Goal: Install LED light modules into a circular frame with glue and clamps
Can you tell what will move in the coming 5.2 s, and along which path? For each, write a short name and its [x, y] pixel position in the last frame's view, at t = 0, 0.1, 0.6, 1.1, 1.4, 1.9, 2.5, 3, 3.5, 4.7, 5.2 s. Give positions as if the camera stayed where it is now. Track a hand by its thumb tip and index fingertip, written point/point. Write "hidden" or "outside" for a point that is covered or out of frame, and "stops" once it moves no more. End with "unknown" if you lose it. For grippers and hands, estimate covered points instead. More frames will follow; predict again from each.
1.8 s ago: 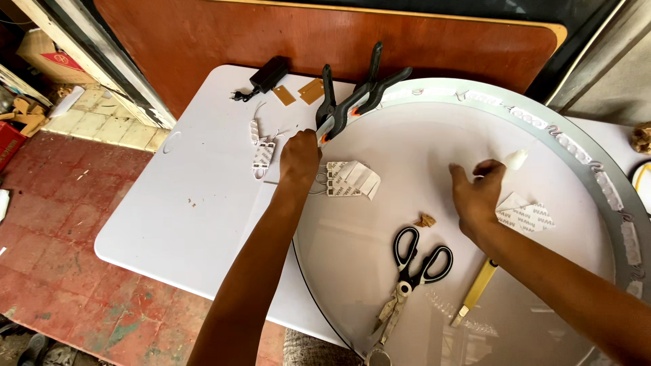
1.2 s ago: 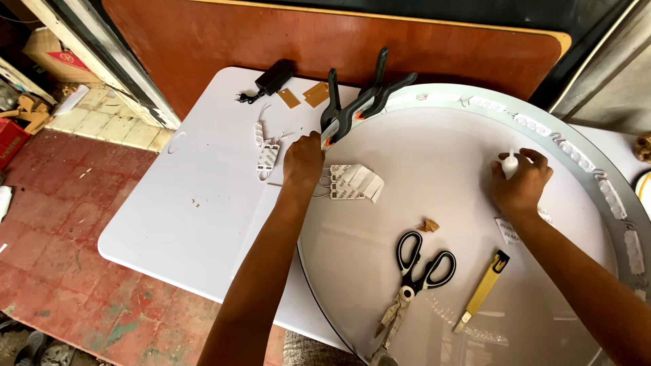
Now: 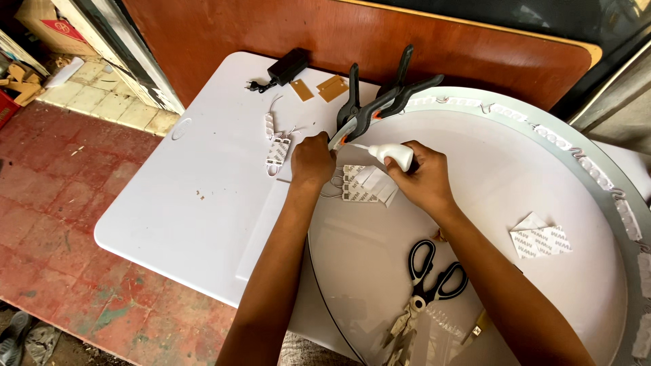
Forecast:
white glue bottle: [393, 155] [390, 154] [386, 151] [380, 145] [370, 145] [363, 150] [444, 134] [438, 133] [430, 138] stops
large circular frame: [480, 246] [480, 245] [480, 245] [479, 245] [480, 243] [479, 244] [480, 245] [477, 244] [480, 244] [493, 249] [495, 250]
left hand: [330, 153]/[324, 148] [330, 152]/[324, 148] [330, 153]/[324, 147] [329, 152]/[324, 148] [329, 153]/[324, 147] [330, 153]/[324, 147] [330, 153]/[323, 151] [328, 151]/[328, 146] [331, 153]/[329, 146] [347, 154]/[332, 145] [354, 155]/[333, 147]
right hand: [389, 159]/[393, 157] [386, 159]/[390, 156] [380, 157]/[387, 153] [373, 148]/[382, 141] [368, 149]/[376, 142] [363, 157]/[369, 148] [436, 138]/[447, 128] [430, 139]/[443, 134] [423, 147]/[435, 139] [429, 150]/[459, 122] [426, 153]/[459, 120]

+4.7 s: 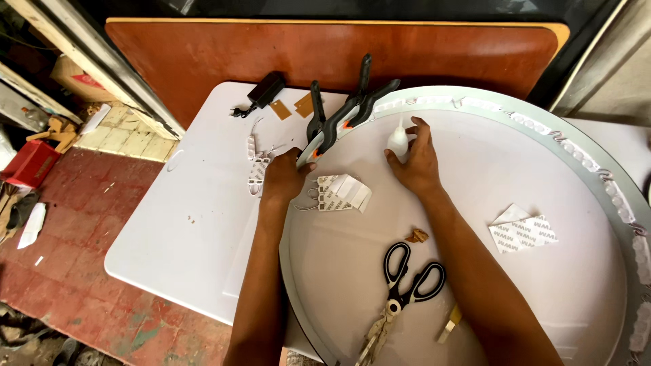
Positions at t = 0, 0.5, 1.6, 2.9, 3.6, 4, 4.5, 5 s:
string of LED modules with peeling backing paper: [341, 193] [341, 193] [337, 192] [336, 183] [343, 182] [373, 191] [356, 198] [358, 202]
left hand: [313, 166]/[302, 159] [320, 166]/[303, 160] [331, 210]/[331, 175] [322, 170]/[329, 173] [319, 172]/[332, 169] [313, 168]/[334, 166] [317, 167]/[327, 140] [309, 183]/[315, 175]
right hand: [390, 153]/[414, 122] [388, 155]/[413, 120] [343, 178]/[335, 178] [343, 193]/[344, 186] [342, 182]/[345, 175] [377, 187]/[364, 183] [327, 199]/[327, 174] [339, 180]/[329, 180]

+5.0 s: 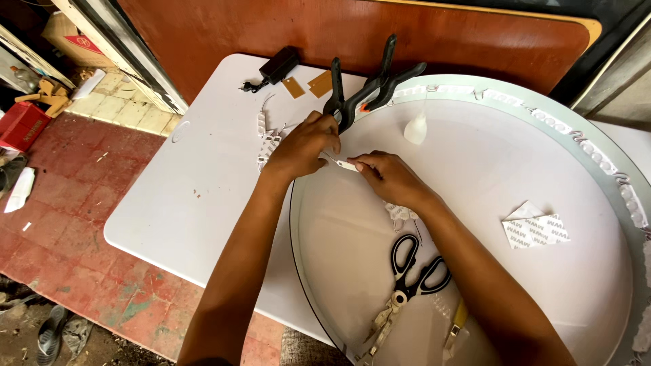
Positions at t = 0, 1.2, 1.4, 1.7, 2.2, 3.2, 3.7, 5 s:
string of LED modules with peeling backing paper: [371, 188] [335, 212] [335, 214] [333, 214] [330, 215] [331, 215] [330, 217] [333, 182]
left hand: [324, 165]/[333, 157] [313, 150]/[312, 135] [308, 163]/[315, 142] [313, 186]/[318, 140] [317, 179]/[324, 141] [315, 183]/[323, 144] [318, 178]/[321, 150] [310, 189]/[302, 168]
right hand: [360, 164]/[348, 162] [310, 173]/[316, 163] [309, 172]/[314, 166] [309, 171]/[317, 165] [311, 170]/[318, 166] [312, 172]/[317, 166] [312, 173]/[316, 168] [454, 128]/[449, 130]

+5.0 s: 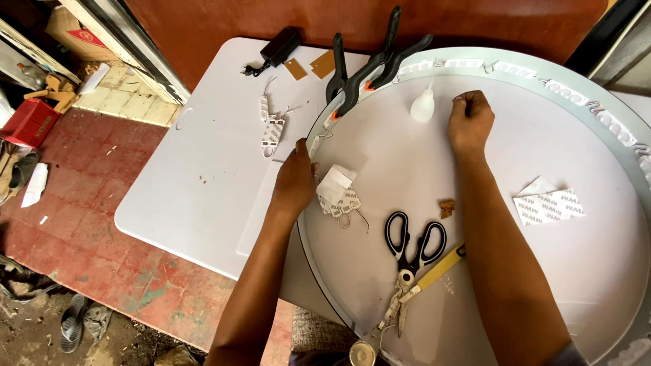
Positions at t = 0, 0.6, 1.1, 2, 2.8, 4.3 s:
black spring clamp with orange tips: [391, 64] [391, 64] [391, 64] [426, 30] [338, 75] [342, 94]
left hand: [313, 168]/[305, 147] [321, 138]/[322, 118] [322, 125]/[329, 111] [320, 124]/[328, 111] [323, 128]/[323, 110] [324, 129]/[327, 113]
right hand: [462, 101]/[457, 103] [485, 111]/[480, 117] [516, 1]/[483, 7] outside [347, 53]/[326, 30] [422, 61]/[442, 52]

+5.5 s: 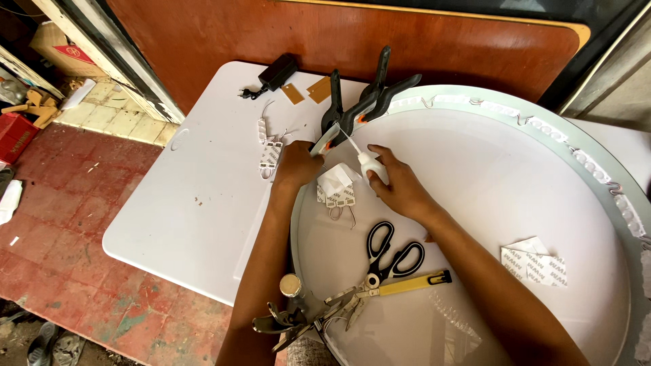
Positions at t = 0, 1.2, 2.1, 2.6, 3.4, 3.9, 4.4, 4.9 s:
white glue bottle: [372, 168] [368, 168] [364, 165] [356, 166] [354, 162] [358, 166] [399, 146] [390, 149]
left hand: [321, 159]/[316, 155] [317, 160]/[310, 159] [317, 159]/[310, 158] [317, 160]/[311, 159] [318, 160]/[312, 160] [317, 161]/[311, 161] [322, 161]/[316, 157] [306, 175]/[304, 163]
right hand: [372, 174]/[370, 149] [363, 170]/[361, 156] [359, 166]/[358, 152] [352, 168]/[352, 153] [351, 163]/[354, 149] [352, 169]/[356, 154] [397, 153]/[405, 132] [389, 159]/[393, 145]

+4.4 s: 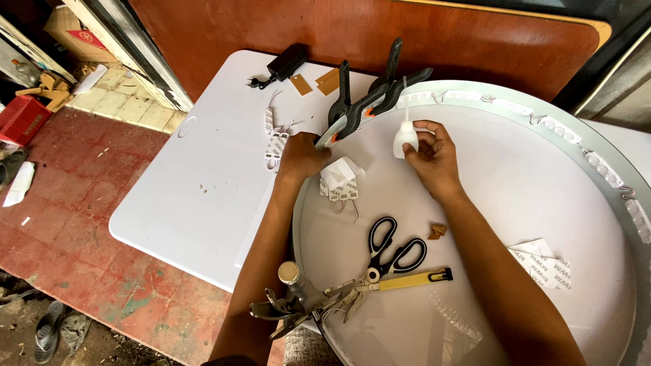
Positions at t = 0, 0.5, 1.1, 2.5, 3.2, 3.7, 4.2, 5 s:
white glue bottle: [406, 140] [397, 143] [419, 150] [426, 145] stops
large circular frame: [478, 241] [479, 241] [477, 257] [470, 246] stops
string of LED modules with peeling backing paper: [340, 180] [340, 180] [340, 180] [350, 164] [344, 157] [345, 155] [349, 152] [361, 153]
left hand: [327, 153]/[322, 148] [311, 166]/[310, 154] [329, 149]/[333, 135] [336, 136]/[344, 132] [339, 143]/[340, 148] [338, 143]/[340, 147] [345, 153]/[340, 151] [342, 149]/[338, 153]
right hand: [403, 147]/[413, 126] [396, 153]/[401, 140] [413, 157]/[423, 147] [356, 153]/[352, 151] [353, 156]/[356, 159] [373, 153]/[370, 161] [350, 143]/[361, 145] [366, 146]/[372, 139]

